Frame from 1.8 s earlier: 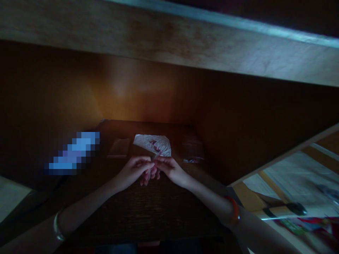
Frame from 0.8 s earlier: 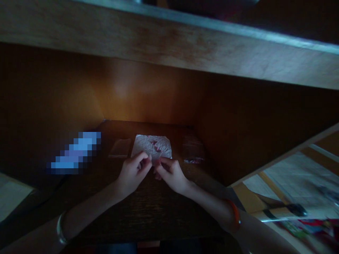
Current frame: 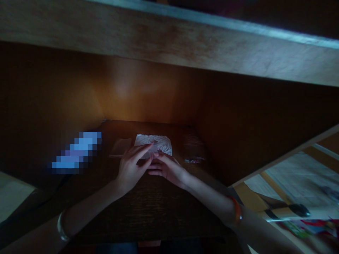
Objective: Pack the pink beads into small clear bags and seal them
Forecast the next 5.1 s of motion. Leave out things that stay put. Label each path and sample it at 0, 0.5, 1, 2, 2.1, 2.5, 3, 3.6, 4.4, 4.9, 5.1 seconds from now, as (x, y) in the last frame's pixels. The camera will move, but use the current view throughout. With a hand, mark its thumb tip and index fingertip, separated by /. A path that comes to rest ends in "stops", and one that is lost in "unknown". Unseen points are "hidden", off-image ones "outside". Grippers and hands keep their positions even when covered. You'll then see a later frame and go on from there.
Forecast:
small clear zip bag: (155, 153) (156, 142) (145, 144) (147, 142) (147, 142) (148, 142) (150, 142) (150, 142) (151, 135) stops
left hand: (150, 157)/(154, 145) (140, 149)/(143, 148) (148, 149)/(142, 139) (149, 151)/(148, 133) (149, 151)/(147, 133) (149, 151)/(148, 134) (148, 151)/(152, 138) (147, 150)/(144, 134) (145, 147)/(145, 146) (144, 147)/(145, 149) (148, 150)/(148, 152)
right hand: (155, 156)/(152, 157) (148, 146)/(150, 143) (146, 154)/(148, 142) (148, 153)/(149, 139) (148, 153)/(150, 138) (148, 153)/(151, 136) (145, 153)/(153, 132) (146, 152)/(153, 133) (147, 143)/(144, 140) (155, 150)/(156, 152) (159, 148)/(159, 150)

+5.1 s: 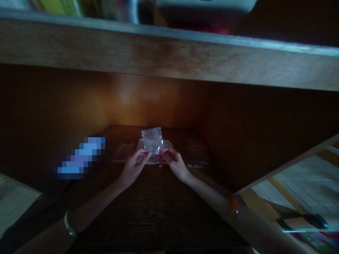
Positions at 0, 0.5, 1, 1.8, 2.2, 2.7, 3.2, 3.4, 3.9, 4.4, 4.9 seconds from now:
small clear zip bag: (153, 141) (155, 143) (154, 143) (157, 146) (157, 146) (157, 144) (155, 139) (143, 136) (123, 151) hidden hidden
left hand: (150, 155)/(150, 157) (151, 156)/(151, 159) (153, 157)/(153, 158) (153, 160)/(154, 160) (153, 160)/(154, 160) (151, 157)/(151, 158) (144, 149)/(144, 152) (133, 143)/(133, 148) (115, 156)/(117, 158) (131, 151)/(134, 145) (135, 151)/(133, 143)
right hand: (161, 153)/(161, 155) (162, 153)/(162, 154) (162, 154)/(162, 156) (157, 160)/(157, 159) (158, 160)/(157, 160) (160, 157)/(159, 157) (156, 152)/(155, 154) (149, 149)/(145, 149) (134, 160)/(128, 157) (136, 163)/(131, 164) (138, 170)/(132, 169)

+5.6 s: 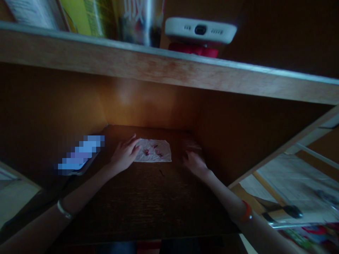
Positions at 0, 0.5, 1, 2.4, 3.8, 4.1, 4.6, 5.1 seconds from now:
small clear zip bag: (192, 149) (178, 149) (156, 162) (151, 178) (154, 176) (154, 176) (154, 179) (152, 178)
left hand: (140, 145)/(141, 139) (151, 153)/(153, 154) (152, 154)/(151, 159) (155, 163)/(150, 169) (156, 164)/(153, 170) (154, 162)/(151, 169) (154, 166)/(152, 172) (156, 166)/(150, 171)
right hand: (185, 156)/(183, 154) (179, 145)/(177, 144) (157, 155)/(156, 152) (152, 164)/(152, 171) (154, 161)/(153, 170) (154, 160)/(154, 168) (154, 161)/(153, 173) (152, 169)/(152, 172)

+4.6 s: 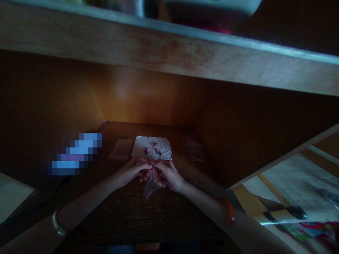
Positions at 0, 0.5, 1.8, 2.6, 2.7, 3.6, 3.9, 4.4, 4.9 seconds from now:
small clear zip bag: (153, 182) (150, 181) (153, 180) (148, 192) (146, 186) (156, 160) (153, 153) (155, 151) (153, 148)
left hand: (153, 166)/(150, 172) (154, 166)/(148, 171) (156, 177)/(156, 177) (144, 178)/(142, 177) (144, 172)/(140, 171) (149, 163)/(157, 159) (148, 159)/(151, 148) (148, 157)/(152, 155) (147, 162)/(149, 162)
right hand: (152, 161)/(152, 174) (150, 169)/(150, 173) (151, 167)/(154, 175) (149, 184)/(157, 189) (150, 179)/(158, 186) (153, 168)/(155, 172) (152, 162)/(153, 162) (155, 146)/(155, 145) (149, 151)/(155, 141)

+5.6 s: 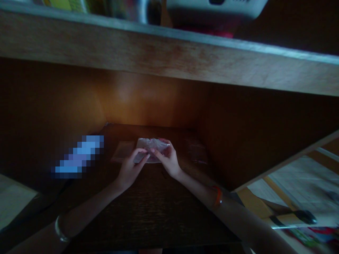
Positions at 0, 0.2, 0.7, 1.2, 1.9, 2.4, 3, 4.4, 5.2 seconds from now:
small clear zip bag: (156, 147) (156, 148) (155, 147) (155, 144) (149, 140) (141, 145) (142, 144) (149, 137) (148, 137)
left hand: (148, 156)/(148, 154) (145, 153)/(143, 153) (145, 152)/(142, 149) (144, 151)/(144, 152) (143, 150)/(142, 151) (145, 150)/(148, 154) (142, 148)/(146, 147) (145, 151)/(144, 151) (143, 149)/(142, 149)

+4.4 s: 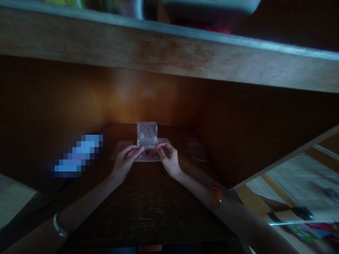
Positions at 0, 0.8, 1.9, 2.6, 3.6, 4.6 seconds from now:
small clear zip bag: (147, 135) (147, 136) (147, 140) (142, 137) (141, 141) (148, 143)
right hand: (157, 146)/(157, 148) (157, 147)/(157, 149) (154, 150)/(154, 152) (153, 149)/(153, 151) (150, 153)/(150, 154) (151, 152)/(151, 152)

